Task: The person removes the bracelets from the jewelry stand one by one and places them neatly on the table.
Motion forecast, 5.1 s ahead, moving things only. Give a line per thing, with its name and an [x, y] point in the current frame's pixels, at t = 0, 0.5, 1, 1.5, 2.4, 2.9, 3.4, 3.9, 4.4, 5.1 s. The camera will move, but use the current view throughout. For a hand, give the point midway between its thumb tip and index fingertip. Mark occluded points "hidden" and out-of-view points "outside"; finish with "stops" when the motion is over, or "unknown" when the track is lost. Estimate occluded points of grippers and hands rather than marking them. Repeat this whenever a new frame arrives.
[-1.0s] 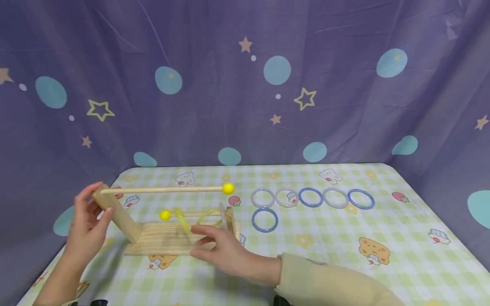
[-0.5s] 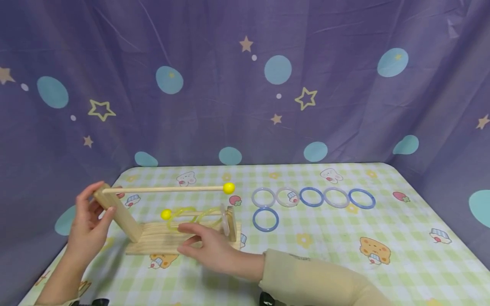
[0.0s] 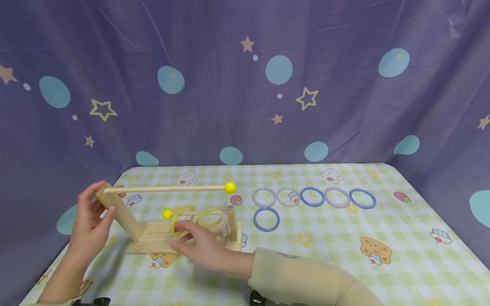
bright yellow bracelet: [184, 220] [172, 222] [166, 220] [179, 235] [253, 220] [287, 204] [304, 210] [301, 216] [296, 223] [293, 219]
right hand: [166, 236] [163, 236] [159, 232] [181, 242] [257, 217] [289, 200] [305, 202] [300, 205] [295, 213] [291, 210]

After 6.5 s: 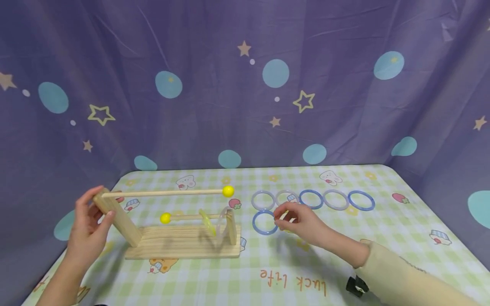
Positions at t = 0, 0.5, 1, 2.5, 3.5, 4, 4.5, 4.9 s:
pale yellow bracelet: [207, 223] [207, 223] [207, 223] [207, 223] [207, 223] [191, 226] [187, 227] [178, 226]
right hand: [269, 221] [250, 228] [232, 232] [209, 242] [196, 240] [182, 243] [178, 240] [171, 238]

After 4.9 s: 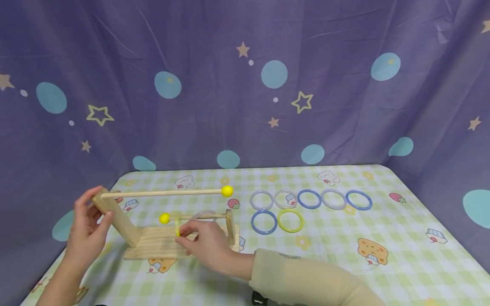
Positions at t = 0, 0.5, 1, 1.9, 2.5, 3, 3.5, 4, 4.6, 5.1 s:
pale yellow bracelet: [178, 226] [168, 225] [167, 231] [232, 226] [275, 215] [305, 207] [321, 209] [321, 216] [319, 219] [319, 222]
right hand: [171, 237] [163, 235] [167, 240] [235, 227] [278, 212] [305, 202] [319, 202] [319, 205] [316, 208] [315, 213]

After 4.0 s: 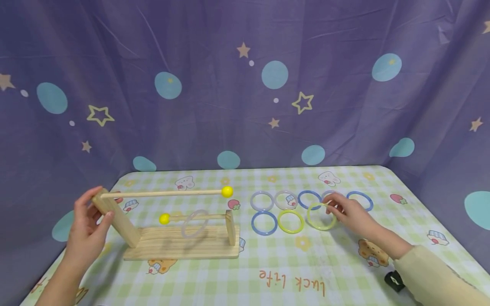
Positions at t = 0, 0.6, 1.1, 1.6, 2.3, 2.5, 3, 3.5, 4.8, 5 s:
right hand: [319, 206] [317, 209] [315, 214] [313, 212] [298, 213] [290, 218] [270, 228] [245, 240] [187, 243] [182, 243]

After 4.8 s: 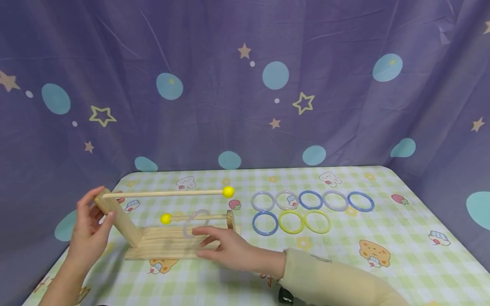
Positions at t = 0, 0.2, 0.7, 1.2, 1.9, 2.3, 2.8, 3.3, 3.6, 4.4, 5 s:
translucent white bracelet: [196, 224] [196, 224] [194, 226] [185, 225] [167, 226] [171, 251] [207, 244] [257, 233] [287, 224] [343, 210] [350, 220]
right hand: [188, 243] [183, 242] [184, 242] [178, 235] [164, 236] [174, 245] [209, 239] [259, 231] [287, 220] [342, 202] [346, 209]

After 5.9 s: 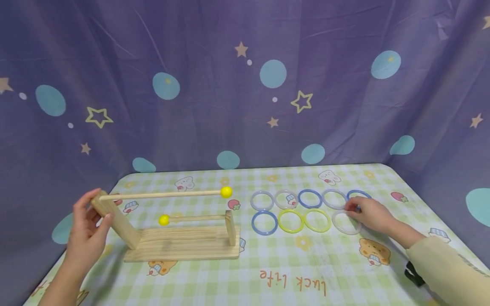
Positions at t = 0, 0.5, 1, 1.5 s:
right hand: [339, 213] [339, 212] [338, 205] [331, 202]

